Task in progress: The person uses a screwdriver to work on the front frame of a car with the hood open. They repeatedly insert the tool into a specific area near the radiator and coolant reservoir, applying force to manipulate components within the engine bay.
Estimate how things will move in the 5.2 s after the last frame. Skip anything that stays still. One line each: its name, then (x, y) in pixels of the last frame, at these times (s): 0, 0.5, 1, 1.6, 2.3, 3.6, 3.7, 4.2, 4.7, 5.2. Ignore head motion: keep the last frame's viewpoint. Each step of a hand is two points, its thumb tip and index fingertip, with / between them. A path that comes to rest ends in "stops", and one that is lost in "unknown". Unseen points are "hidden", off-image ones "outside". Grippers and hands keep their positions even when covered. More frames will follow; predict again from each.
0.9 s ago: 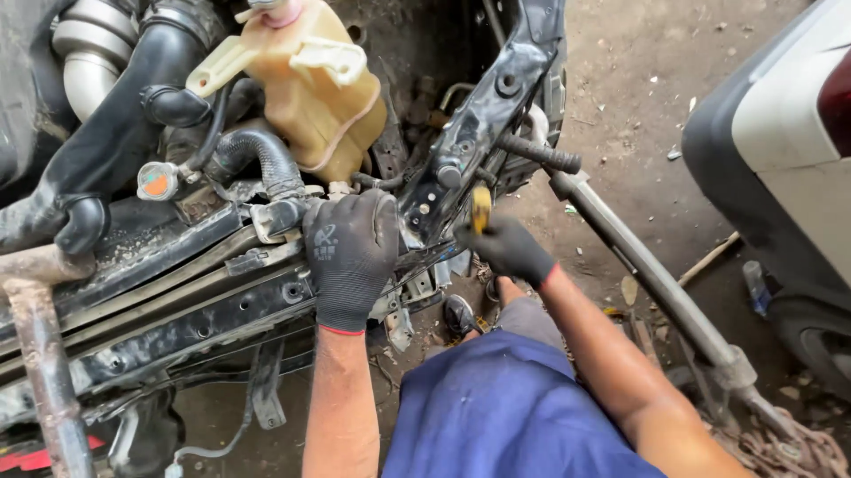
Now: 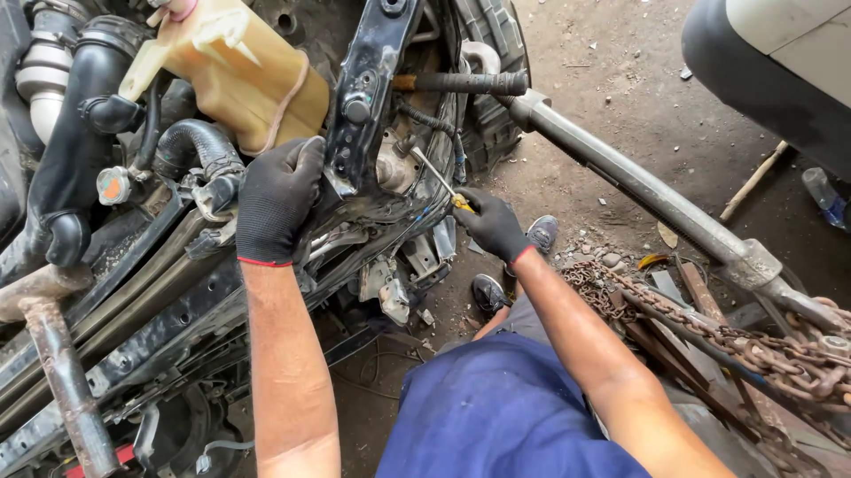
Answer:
yellow-handled screwdriver: (453, 194) (451, 178) (444, 181) (416, 186) (436, 193) (419, 119) (440, 133) (483, 187) (451, 176) (421, 147)
left hand: (319, 142)/(318, 148) (318, 150)/(322, 157) (317, 148)/(328, 168) (310, 150)/(324, 164) (314, 151)/(327, 162) (310, 150)/(320, 151) (313, 150)/(321, 154) (321, 154)/(327, 155) (319, 155)/(327, 160) (316, 153)/(325, 164)
right hand: (457, 209)/(457, 189) (452, 195)/(451, 179) (449, 185)/(441, 202) (414, 213)/(413, 158) (454, 228)/(444, 205) (402, 139)/(410, 130) (417, 143)/(426, 129) (496, 217)/(483, 199) (465, 183)/(449, 172) (417, 151)/(408, 141)

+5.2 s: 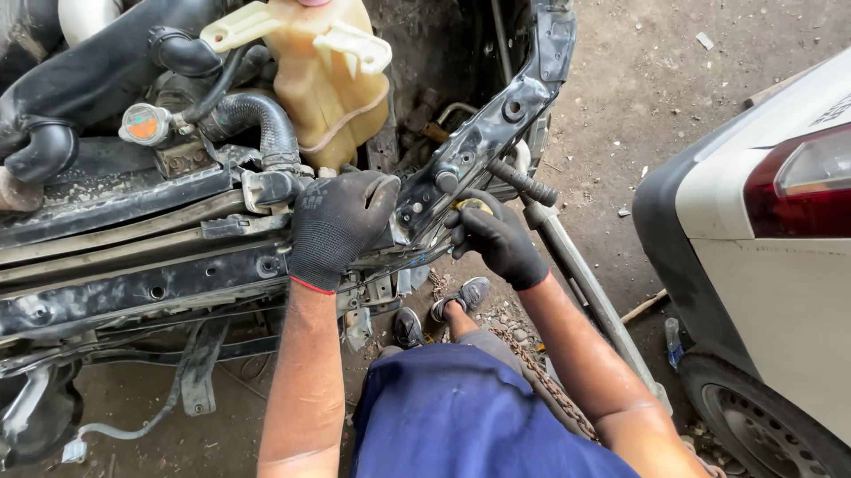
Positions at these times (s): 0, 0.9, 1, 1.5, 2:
yellow-handled screwdriver: (469, 207) (435, 131) (438, 136) (422, 104) hidden
right hand: (469, 211)/(455, 193) (426, 145)/(442, 134) (424, 141)/(441, 130) (411, 113)/(420, 104) (411, 100)/(424, 96)

